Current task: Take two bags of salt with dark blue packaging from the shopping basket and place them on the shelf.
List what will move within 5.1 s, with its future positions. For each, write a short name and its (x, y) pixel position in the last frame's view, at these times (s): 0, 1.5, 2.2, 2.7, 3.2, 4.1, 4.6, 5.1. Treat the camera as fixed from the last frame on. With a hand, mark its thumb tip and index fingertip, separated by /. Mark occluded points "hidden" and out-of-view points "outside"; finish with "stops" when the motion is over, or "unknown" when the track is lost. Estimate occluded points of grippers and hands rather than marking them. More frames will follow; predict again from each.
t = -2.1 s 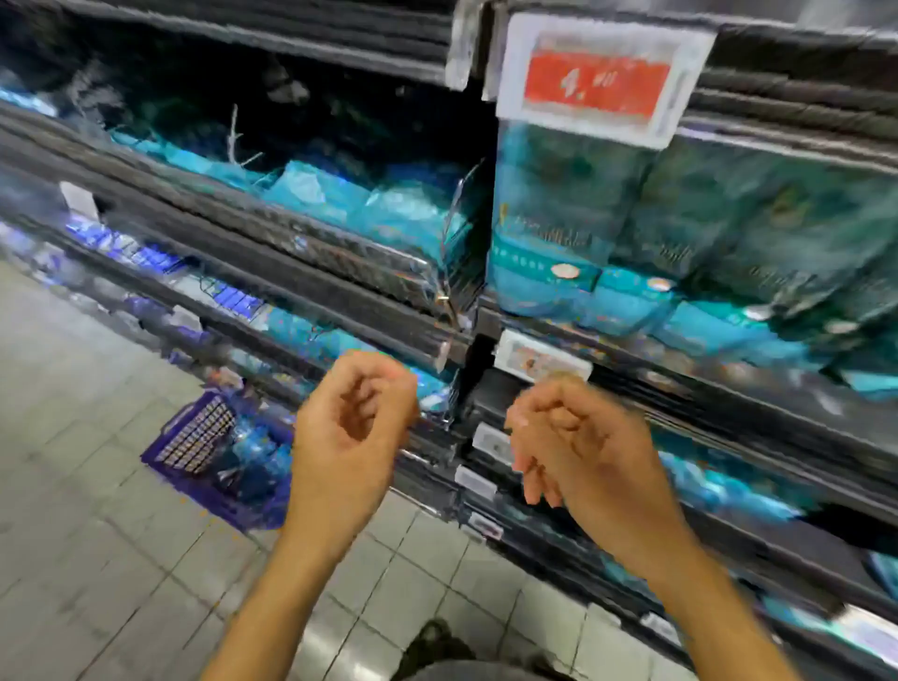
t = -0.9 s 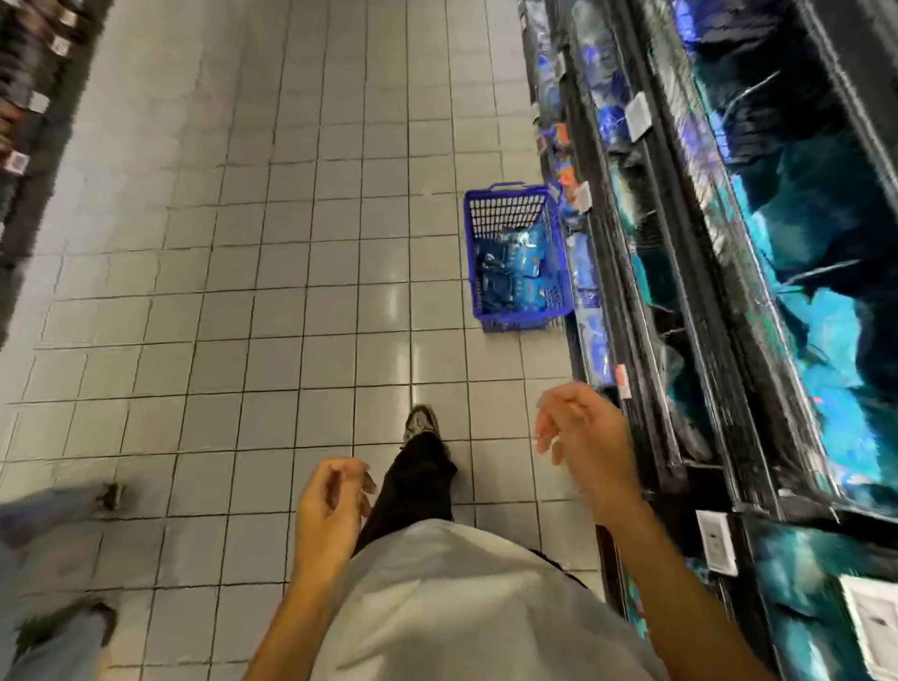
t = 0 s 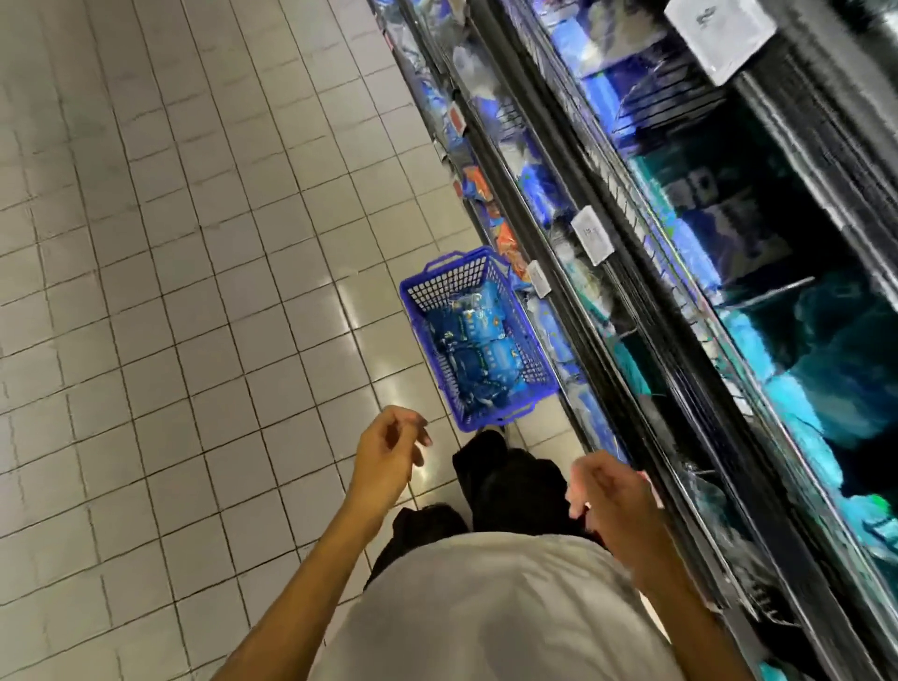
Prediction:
dark blue salt bag: (477, 326) (470, 327) (434, 318) (362, 215) (464, 63) hidden hidden hidden
dark blue salt bag: (497, 365) (493, 354) (472, 334) (458, 243) (639, 141) hidden hidden hidden
left hand: (412, 423)/(425, 432) (466, 344)/(457, 333) (442, 328)/(440, 327) (380, 242)/(374, 234) (470, 96)/(471, 81) unknown
right hand: (571, 471)/(570, 485) (475, 355)/(480, 368) (474, 349)/(475, 343) (455, 268)/(465, 248) (642, 144)/(657, 120) unknown

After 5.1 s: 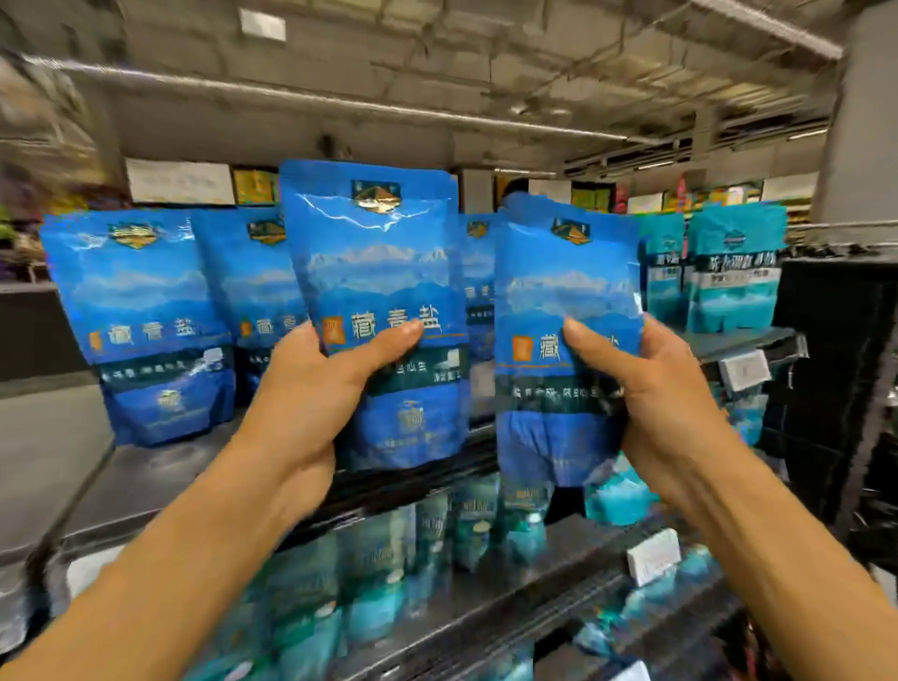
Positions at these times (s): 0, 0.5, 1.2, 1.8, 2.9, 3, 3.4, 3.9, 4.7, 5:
dark blue salt bag: (383, 316) (384, 310) (368, 307) (352, 307) (367, 307) (367, 307) hidden hidden hidden hidden
dark blue salt bag: (564, 341) (477, 303) (458, 302) (426, 302) (445, 303) (445, 303) hidden hidden hidden hidden
left hand: (415, 334)/(414, 310) (406, 333)/(396, 328) (389, 373)/(325, 381) (374, 369)/(304, 382) (376, 435)/(387, 466) (356, 560)/(380, 583) outside unknown
right hand: (568, 334)/(560, 313) (479, 321)/(472, 301) (468, 347)/(465, 323) (431, 345)/(451, 337) (473, 482)/(463, 484) (448, 565)/(442, 579) outside outside unknown

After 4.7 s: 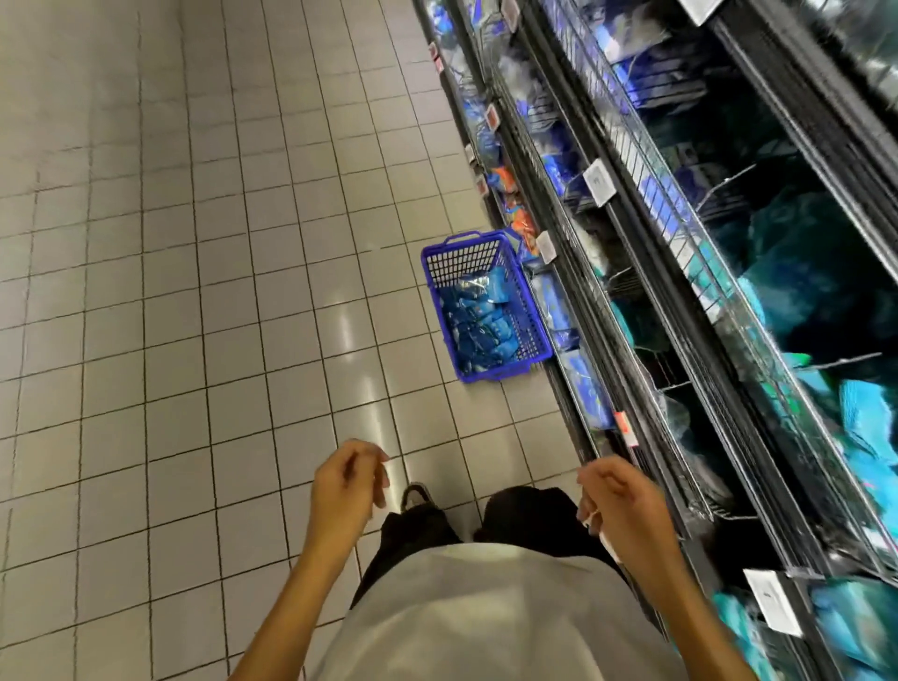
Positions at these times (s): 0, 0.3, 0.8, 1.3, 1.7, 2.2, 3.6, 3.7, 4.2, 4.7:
dark blue salt bag: hidden hidden (480, 272) (480, 272) (486, 285) (476, 285) (456, 215) (460, 192) (458, 112) (553, 50)
dark blue salt bag: hidden hidden (494, 357) (494, 357) (505, 358) (505, 359) (479, 285) (470, 272) (477, 241) (551, 223)
left hand: (369, 454)/(387, 466) (431, 295)/(445, 311) (452, 251)/(464, 259) (465, 288)/(461, 291) (477, 297)/(472, 275) (471, 301)/(466, 293) (458, 234)/(459, 229) (461, 210)/(470, 220) (491, 164)/(484, 166) (550, 76)/(559, 86)
right hand: (579, 480)/(579, 488) (619, 425)/(620, 428) (536, 272)/(530, 274) (485, 311)/(483, 314) (467, 312)/(491, 321) (477, 309)/(497, 318) (488, 214)/(487, 214) (480, 196)/(482, 196) (510, 109)/(534, 111) (549, 128)/(576, 127)

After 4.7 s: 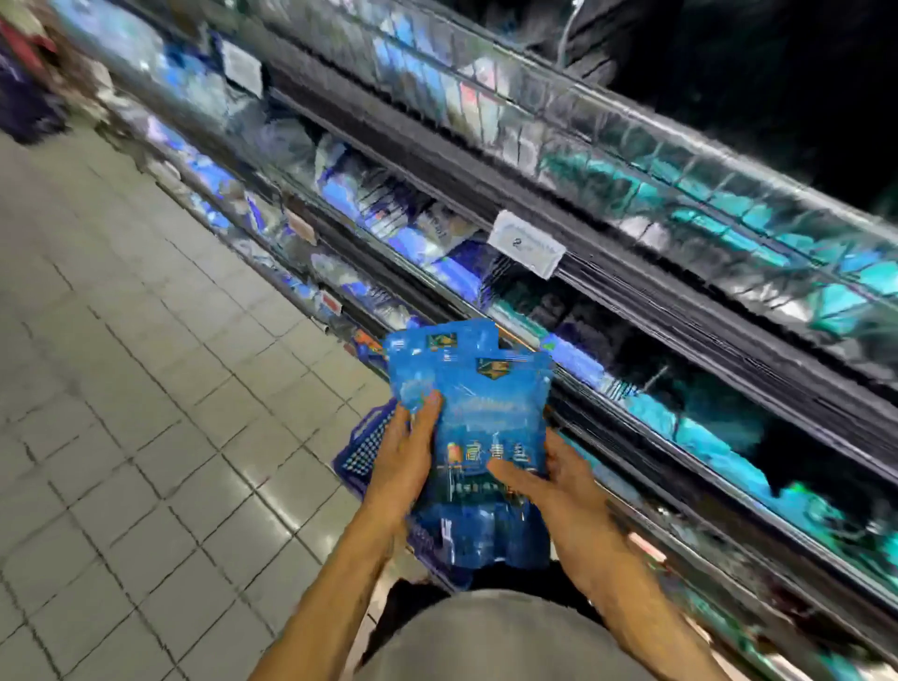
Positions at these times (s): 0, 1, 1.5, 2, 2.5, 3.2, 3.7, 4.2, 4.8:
dark blue salt bag: (490, 458) outside hidden hidden hidden hidden hidden hidden hidden

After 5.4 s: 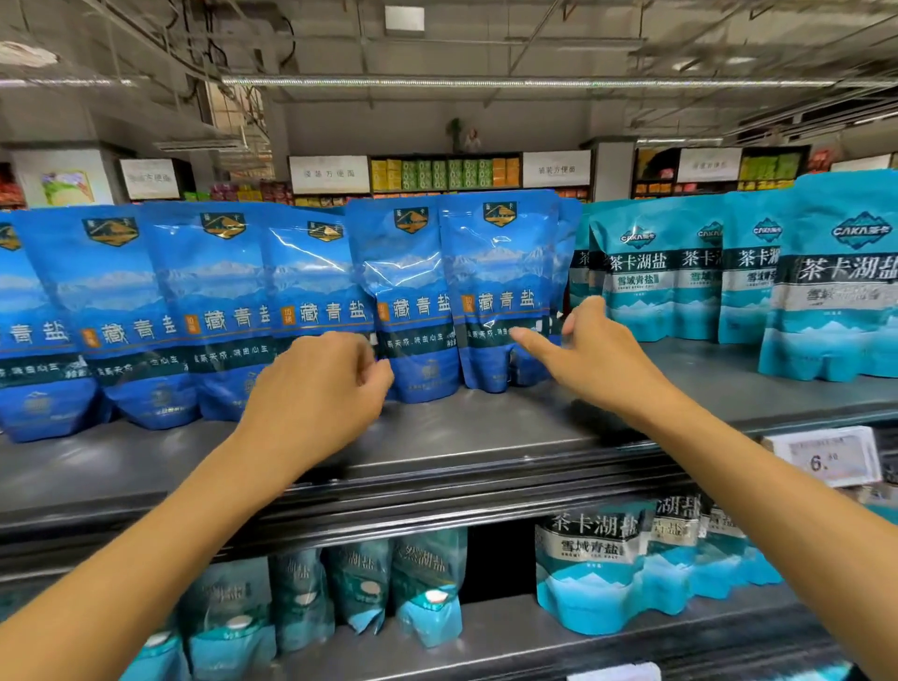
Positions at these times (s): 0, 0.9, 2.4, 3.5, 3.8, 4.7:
left hand: (381, 356)/(361, 384) outside unknown
right hand: (513, 329)/(566, 332) outside unknown

